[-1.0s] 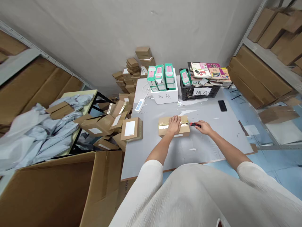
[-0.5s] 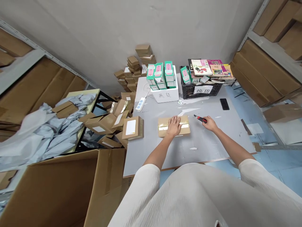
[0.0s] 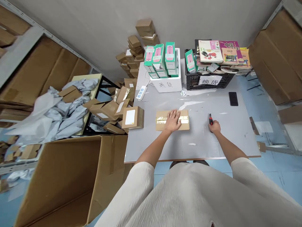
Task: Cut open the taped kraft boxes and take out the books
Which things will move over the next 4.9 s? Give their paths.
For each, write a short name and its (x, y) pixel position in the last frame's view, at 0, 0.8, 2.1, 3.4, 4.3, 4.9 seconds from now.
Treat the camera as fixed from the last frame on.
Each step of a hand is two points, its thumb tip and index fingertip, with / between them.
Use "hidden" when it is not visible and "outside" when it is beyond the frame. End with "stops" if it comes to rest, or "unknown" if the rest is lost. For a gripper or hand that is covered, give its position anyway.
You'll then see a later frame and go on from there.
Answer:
red and black utility knife: (211, 120) (206, 128) stops
larger taped kraft box: (172, 120) (173, 121) (173, 123) (175, 127) stops
left hand: (179, 121)/(181, 111) (172, 121)/(171, 114) (166, 125)/(164, 123) (169, 138)/(173, 126) (167, 137)/(165, 115) (166, 136)/(166, 114)
right hand: (209, 124)/(212, 123) (188, 119)/(185, 110) (188, 113)/(187, 113) (182, 119)/(186, 110) (182, 121)/(187, 109) (196, 118)/(197, 106)

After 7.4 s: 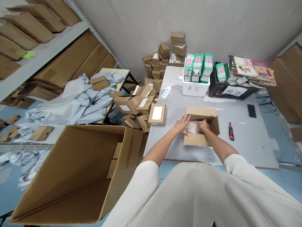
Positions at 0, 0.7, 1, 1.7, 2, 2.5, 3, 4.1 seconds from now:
tan paperback book: hidden hidden hidden (203, 118) (197, 112) (195, 115) (194, 114) (208, 108)
white foam wrapping sheet: hidden (193, 126) (196, 124) (205, 101) (206, 106) (200, 109) (210, 105) (201, 124)

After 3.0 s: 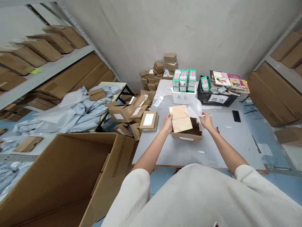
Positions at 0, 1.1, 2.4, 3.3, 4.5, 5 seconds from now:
tan paperback book: (181, 119) (190, 112) (187, 111) (184, 108) (225, 98) (234, 82)
white foam wrapping sheet: (195, 110) (188, 128) stops
left hand: (173, 111)/(173, 114) (184, 113)/(183, 109) (188, 111)/(186, 109) (185, 109)/(184, 108) (214, 111)/(211, 111) (221, 93)/(218, 96)
right hand: (200, 118)/(197, 115) (198, 109)/(194, 114) (188, 119)/(186, 115) (184, 120)/(183, 114) (224, 111)/(223, 109) (230, 95)/(229, 94)

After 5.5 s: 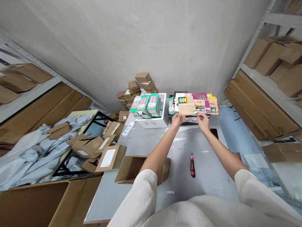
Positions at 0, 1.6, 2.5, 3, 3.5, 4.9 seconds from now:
larger taped kraft box: (142, 170) (142, 170) (158, 166) (156, 158) (147, 151) (111, 131)
left hand: (183, 111)/(181, 115) (132, 149)/(131, 145) (146, 166)/(143, 154) (133, 155)/(136, 152) unknown
right hand: (196, 116)/(196, 115) (163, 148)/(160, 144) (171, 164)/(174, 152) (168, 154)/(168, 149) (153, 151)/(155, 143) (123, 157)/(124, 152)

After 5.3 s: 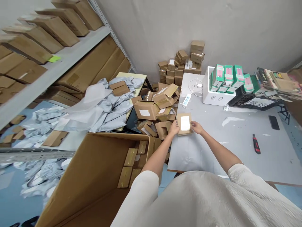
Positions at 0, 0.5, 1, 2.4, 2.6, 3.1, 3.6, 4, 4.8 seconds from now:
smaller taped kraft box with white label: (184, 124) (202, 128) (224, 132) (222, 134) (223, 134) (223, 130) (224, 131) (224, 128) (222, 135)
left hand: (181, 127)/(178, 120) (199, 130)/(197, 124) (219, 134)/(218, 128) (213, 130)/(208, 123) (215, 129)/(209, 121) (212, 130)/(209, 124) (217, 128)/(210, 120) stops
right hand: (191, 127)/(190, 121) (207, 130)/(206, 126) (229, 134)/(227, 131) (230, 132)/(229, 126) (230, 130)/(230, 124) (234, 131)/(232, 128) (233, 127)/(232, 123) (235, 129)/(233, 125) (232, 131)/(230, 127)

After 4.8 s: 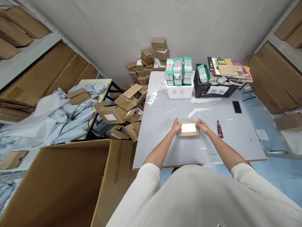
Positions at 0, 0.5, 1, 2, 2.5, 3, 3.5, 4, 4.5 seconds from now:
smaller taped kraft box with white label: (188, 128) (189, 122) (189, 122) (177, 121) (189, 120) (180, 120) (184, 125) stops
left hand: (182, 124)/(177, 117) (180, 123)/(177, 118) (186, 127)/(187, 120) (172, 122)/(174, 118) (184, 123)/(186, 119) (179, 125)/(178, 118) (176, 129)/(177, 125) (177, 130)/(177, 126) (176, 130)/(175, 127)
right hand: (196, 123)/(198, 119) (197, 122)/(199, 117) (198, 124)/(196, 122) (183, 123)/(183, 121) (195, 122)/(195, 118) (189, 125)/(188, 121) (194, 128)/(193, 125) (209, 130)/(208, 128) (215, 132)/(217, 130)

